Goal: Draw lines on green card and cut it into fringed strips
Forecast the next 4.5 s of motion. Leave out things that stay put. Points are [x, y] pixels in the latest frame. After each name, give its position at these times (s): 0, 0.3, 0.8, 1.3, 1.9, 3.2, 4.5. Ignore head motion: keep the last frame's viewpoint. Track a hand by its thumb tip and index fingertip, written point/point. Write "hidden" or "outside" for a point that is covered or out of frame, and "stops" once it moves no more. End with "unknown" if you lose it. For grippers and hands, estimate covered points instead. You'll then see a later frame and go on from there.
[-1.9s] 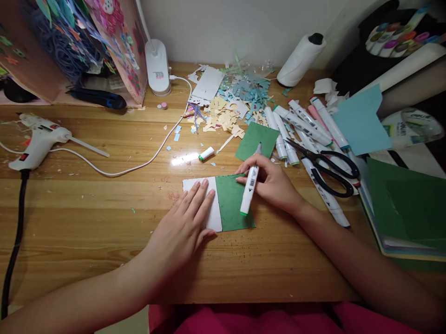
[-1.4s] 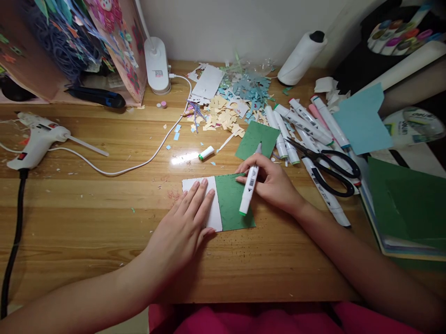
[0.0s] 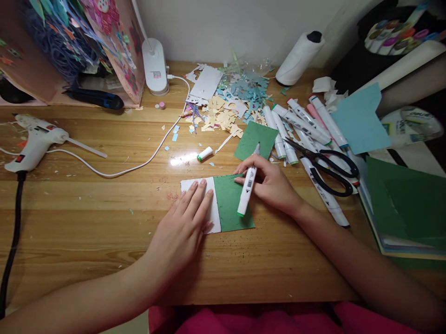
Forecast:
white marker with green end: [247, 187] [247, 187] [247, 187] [247, 187] [247, 187] [279, 179] [261, 187]
left hand: [207, 219]/[213, 194] [209, 220]/[213, 193] [208, 220]/[212, 193] [208, 220]/[212, 192] [209, 220]/[212, 192] [213, 209]/[211, 186] [214, 209]/[212, 185]
right hand: [235, 180]/[241, 175] [236, 181]/[241, 175] [234, 181]/[241, 175] [235, 181]/[240, 175] [234, 181]/[240, 176] [241, 175]/[231, 170] [228, 185]/[226, 181]

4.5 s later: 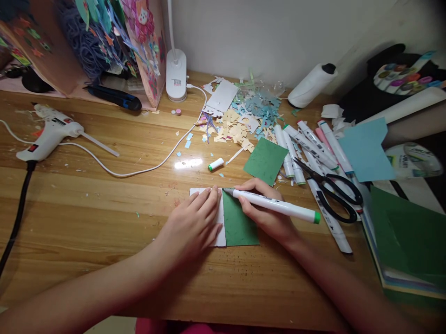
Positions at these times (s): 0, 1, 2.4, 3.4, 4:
white marker with green end: [272, 205] [277, 213] [279, 223] [278, 231] [282, 215]
left hand: [222, 221]/[221, 195] [222, 224]/[221, 193] [223, 225]/[222, 192] [223, 224]/[222, 193] [227, 236]/[221, 196]
right hand: [238, 198]/[237, 194] [240, 208]/[242, 209] [245, 229]/[244, 231] [244, 244]/[246, 247] [255, 237]/[249, 232]

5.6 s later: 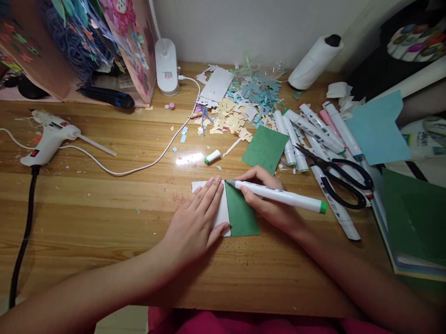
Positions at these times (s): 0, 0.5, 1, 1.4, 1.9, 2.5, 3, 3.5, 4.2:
white marker with green end: [277, 195] [281, 198] [284, 205] [285, 207] [284, 213] [284, 217] [281, 219] [284, 205] [287, 190]
right hand: [239, 187]/[239, 185] [241, 194]/[244, 195] [245, 204]/[247, 208] [246, 212]/[247, 214] [246, 221]/[250, 224] [249, 227]/[253, 230] [250, 232]/[251, 235] [251, 229]/[253, 229] [248, 180]/[248, 181]

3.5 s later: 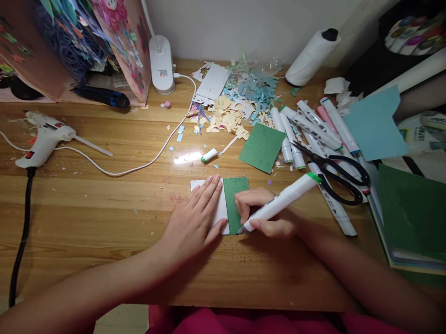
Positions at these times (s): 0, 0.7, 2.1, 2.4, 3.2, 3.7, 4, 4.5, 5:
white marker with green end: [280, 202] [283, 187] [284, 201] [286, 205] [288, 218] [285, 219] [283, 218] [286, 191] [296, 182]
right hand: [247, 227]/[250, 227] [245, 178]/[245, 179] [244, 197]/[247, 199] [244, 203]/[251, 206] [249, 222]/[255, 223] [249, 230]/[255, 231] [250, 233]/[251, 234] [252, 207]/[255, 211] [256, 178]/[258, 185]

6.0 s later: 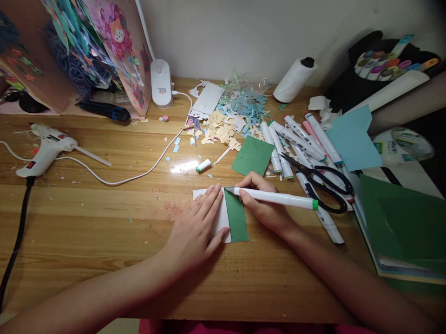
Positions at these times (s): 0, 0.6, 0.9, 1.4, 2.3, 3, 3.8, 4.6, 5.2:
white marker with green end: [272, 198] [275, 200] [276, 202] [275, 212] [271, 220] [268, 211] [277, 191] [278, 194] [280, 201]
right hand: [237, 191]/[240, 193] [238, 196]/[243, 200] [239, 203]/[247, 208] [242, 218]/[248, 222] [242, 239]/[251, 239] [244, 236]/[252, 235] [242, 185]/[244, 189] [242, 189]/[247, 195] [245, 207]/[251, 213]

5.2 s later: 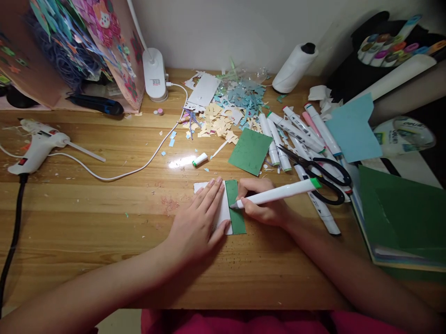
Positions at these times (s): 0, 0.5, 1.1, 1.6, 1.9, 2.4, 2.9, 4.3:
white marker with green end: [276, 194] [275, 206] [271, 209] [269, 209] [280, 189] [284, 170] [290, 172] [278, 176]
right hand: [241, 200]/[247, 206] [242, 218]/[251, 220] [242, 227]/[248, 229] [242, 230]/[247, 231] [252, 207]/[252, 211] [271, 172]/[269, 180] [257, 168]/[255, 180] [244, 171]/[247, 183]

